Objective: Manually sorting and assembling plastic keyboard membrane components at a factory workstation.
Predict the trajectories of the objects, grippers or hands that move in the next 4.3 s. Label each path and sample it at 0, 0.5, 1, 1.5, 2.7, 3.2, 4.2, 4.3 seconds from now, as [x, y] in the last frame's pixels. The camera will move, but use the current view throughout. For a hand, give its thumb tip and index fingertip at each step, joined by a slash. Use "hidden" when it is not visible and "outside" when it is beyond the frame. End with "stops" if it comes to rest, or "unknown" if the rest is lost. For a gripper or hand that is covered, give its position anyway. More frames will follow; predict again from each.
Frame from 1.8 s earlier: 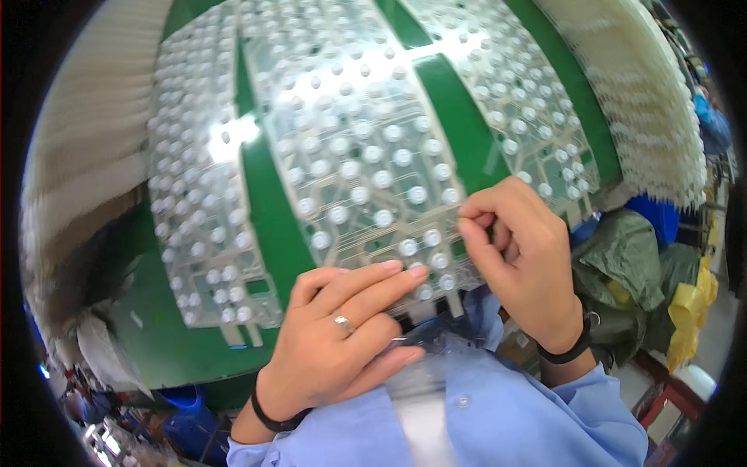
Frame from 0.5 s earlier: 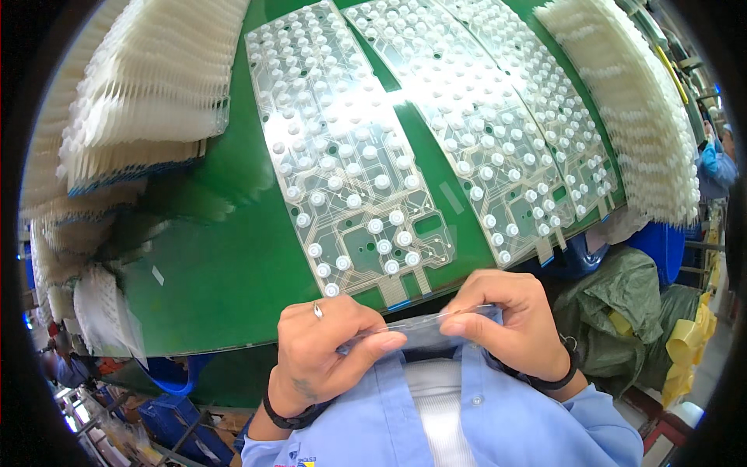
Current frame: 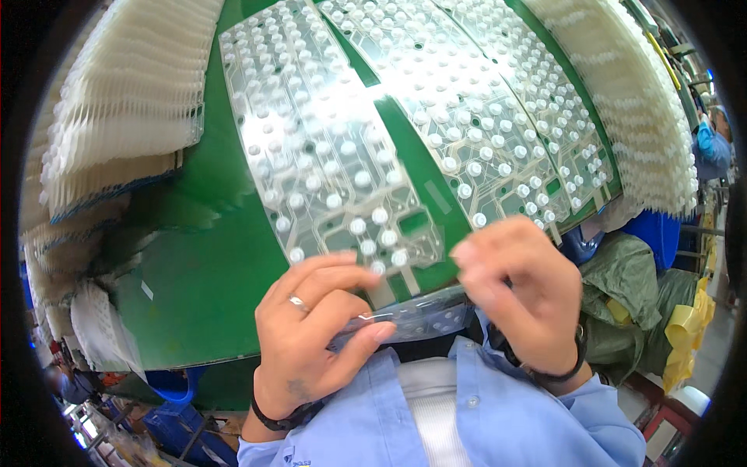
clear keyboard membrane sheet with white domes: [317, 146] [304, 139] [300, 144] [300, 150] [305, 156] [305, 156] [311, 170] [311, 171]
clear sticker backing strip: [414, 318] [408, 325] [394, 341] [395, 340] [404, 328] [404, 325] [428, 330] [427, 331]
left hand: [387, 325]/[356, 322] [381, 339]/[345, 333] [371, 349]/[332, 345] [374, 353]/[334, 344] [371, 322]/[344, 329] [374, 317]/[344, 335] [409, 352]/[371, 347] [409, 352]/[371, 347]
right hand: [460, 286]/[460, 270] [440, 213]/[437, 204] [421, 227]/[418, 219] [421, 224]/[418, 217] [450, 324]/[453, 311] [466, 322]/[466, 312] [435, 246]/[435, 240] [435, 246]/[434, 240]

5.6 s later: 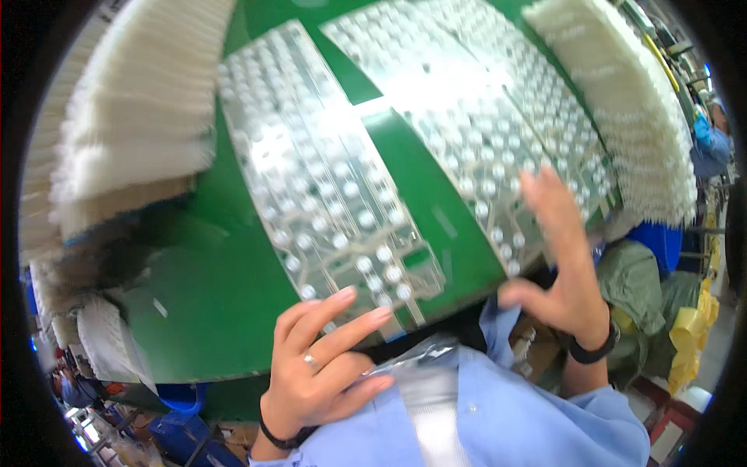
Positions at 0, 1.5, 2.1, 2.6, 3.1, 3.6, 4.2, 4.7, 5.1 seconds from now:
clear keyboard membrane sheet with white domes: [317, 175] [508, 82] [484, 160] [625, 91] hidden hidden hidden hidden hidden
clear sticker backing strip: [411, 360] [426, 340] [403, 316] [400, 317] [375, 308] [366, 303] [354, 333] [396, 363] [353, 352]
clear keyboard membrane sheet with white domes: hidden hidden hidden hidden hidden hidden outside [282, 147] [262, 104]
clear keyboard membrane sheet with white domes: hidden hidden hidden hidden hidden hidden hidden [407, 76] [374, 123]
left hand: [384, 373]/[352, 372] [390, 338]/[381, 334] [365, 311]/[365, 311] [357, 313]/[355, 312] [337, 313]/[324, 308] [344, 304]/[334, 283] [320, 334]/[312, 324] [362, 354]/[346, 341] [315, 349]/[297, 335]
right hand: [493, 283]/[514, 194] [601, 200]/[608, 157] [570, 246]/[587, 231] [677, 233]/[680, 204] unknown

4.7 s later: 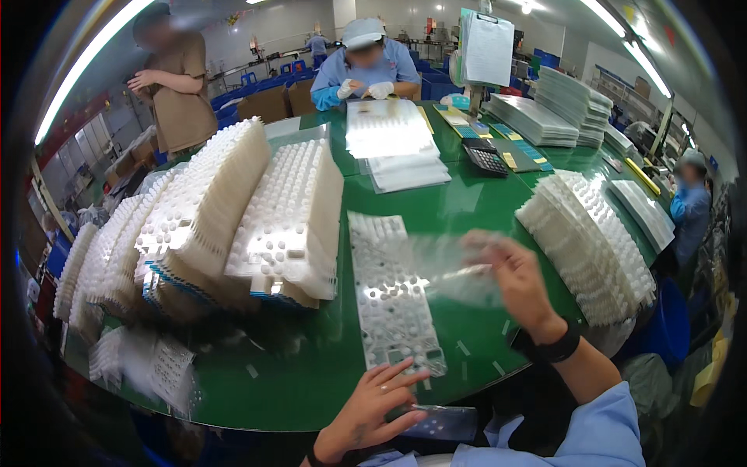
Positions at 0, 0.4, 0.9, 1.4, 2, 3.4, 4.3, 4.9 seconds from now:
clear sticker backing strip: [438, 423] [411, 415] [504, 300] [545, 218] [543, 223] [487, 402] [490, 401] [475, 412]
clear keyboard membrane sheet with white domes: [393, 298] [375, 303] stops
clear keyboard membrane sheet with white domes: [455, 269] [432, 294] [450, 291] [450, 291] [450, 291] [450, 291] [450, 291] [453, 306]
left hand: [417, 415]/[407, 408] [389, 407]/[378, 399] [495, 289]/[488, 299] [541, 199]/[544, 215] [534, 204]/[542, 218] [473, 408]/[459, 401] [476, 406]/[464, 398] [467, 416]/[447, 408]
right hand: [479, 265]/[463, 257] [444, 393]/[434, 359] [611, 210]/[618, 204] [601, 208]/[597, 216] [616, 219]/[615, 226] [506, 391]/[500, 369] [527, 368]/[528, 362] [502, 352]/[502, 351]

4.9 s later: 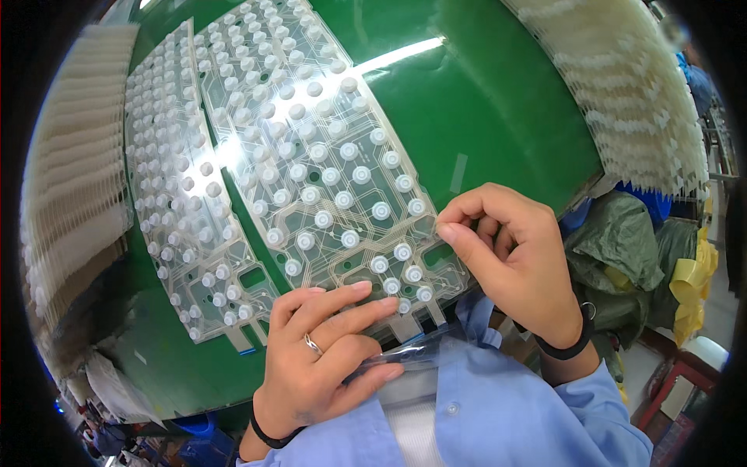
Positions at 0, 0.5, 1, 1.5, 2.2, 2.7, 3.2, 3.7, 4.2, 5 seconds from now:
clear sticker backing strip: [411, 360] [415, 362] [416, 363] [415, 382] [442, 339] [442, 342] [443, 342] [444, 339] [443, 335] [387, 386]
clear keyboard membrane sheet with white domes: [313, 146] [314, 149] [315, 149] [324, 170] [322, 175] [323, 177] [324, 180] [327, 178] [329, 177] [305, 176]
left hand: [398, 369]/[359, 360] [401, 375]/[359, 364] [402, 375]/[361, 362] [411, 382]/[370, 381] [421, 363]/[396, 357] [423, 364]/[397, 357] [423, 364]/[397, 357] [420, 363]/[395, 359] [418, 361]/[395, 358] [402, 380]/[364, 380]
right hand: [451, 231]/[452, 227] [452, 233]/[451, 227] [450, 235]/[445, 215] [440, 376]/[436, 361] [457, 268]/[456, 264] [459, 264]/[455, 261] [458, 268]/[451, 260] [459, 266]/[449, 258] [467, 274]/[452, 253] [400, 399]/[403, 392]

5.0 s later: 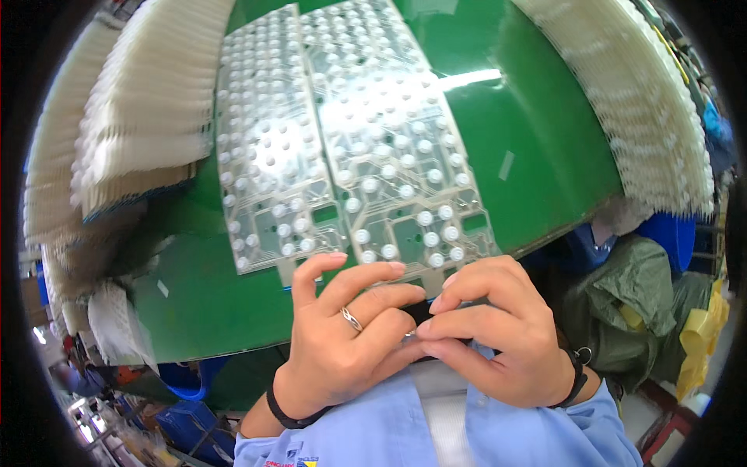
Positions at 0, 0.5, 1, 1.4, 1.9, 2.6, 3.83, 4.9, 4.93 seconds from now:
clear sticker backing strip: [418, 336] [369, 334] [399, 341] [399, 342] [399, 341] [396, 337] [425, 335] [423, 327] [424, 326]
clear keyboard membrane sheet with white domes: [271, 146] [283, 148] [303, 155] [306, 160] [306, 162] [306, 159] [312, 175] stops
clear keyboard membrane sheet with white domes: [391, 134] [411, 119] [461, 114] stops
left hand: [430, 338]/[395, 331] [344, 337]/[302, 323] [383, 360]/[345, 340] [385, 359]/[346, 342] [384, 361]/[343, 342] [378, 358]/[341, 334] [406, 363]/[371, 346] [393, 351]/[372, 340] [393, 351]/[373, 340]
right hand: [429, 349]/[436, 333] [452, 245]/[449, 238] [416, 228]/[419, 223] [417, 226]/[419, 219] [417, 226]/[417, 220] [415, 241]/[412, 181] [446, 262]/[444, 257] [435, 251]/[430, 245] [435, 251]/[430, 245]

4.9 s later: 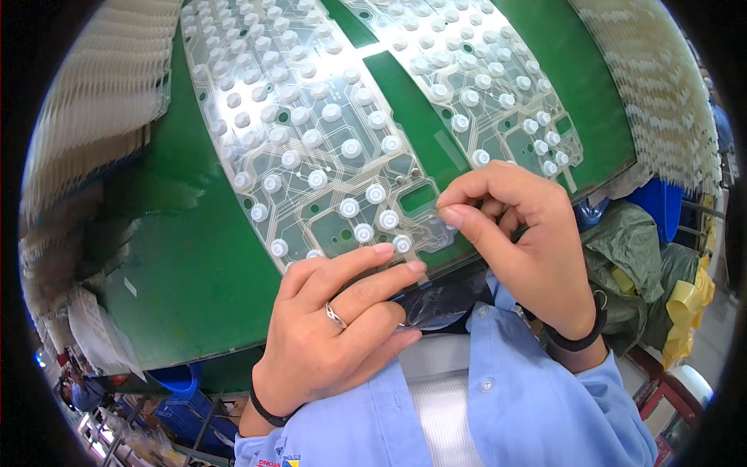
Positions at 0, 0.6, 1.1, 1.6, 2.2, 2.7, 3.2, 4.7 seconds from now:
clear sticker backing strip: [441, 304] [440, 298] [189, 266] hidden hidden hidden hidden hidden
clear keyboard membrane sheet with white domes: [298, 128] [311, 119] [286, 87] [286, 87] [233, 111] [319, 78] [558, 43] [597, 34]
clear keyboard membrane sheet with white domes: [473, 68] [473, 68] [457, 39] [454, 50] [261, 34] [337, 68] [560, 43] [603, 36]
left hand: [406, 335]/[383, 325] [409, 328]/[386, 320] [170, 346]/[173, 335] [97, 333]/[95, 334] [350, 310]/[327, 253] [312, 359]/[315, 317] unknown
right hand: [455, 214]/[450, 207] [459, 226]/[454, 185] [507, 223]/[501, 140] [527, 226]/[493, 179] [406, 247]/[319, 213] [377, 287]/[372, 209] [568, 176]/[583, 141] [471, 250]/[465, 173]

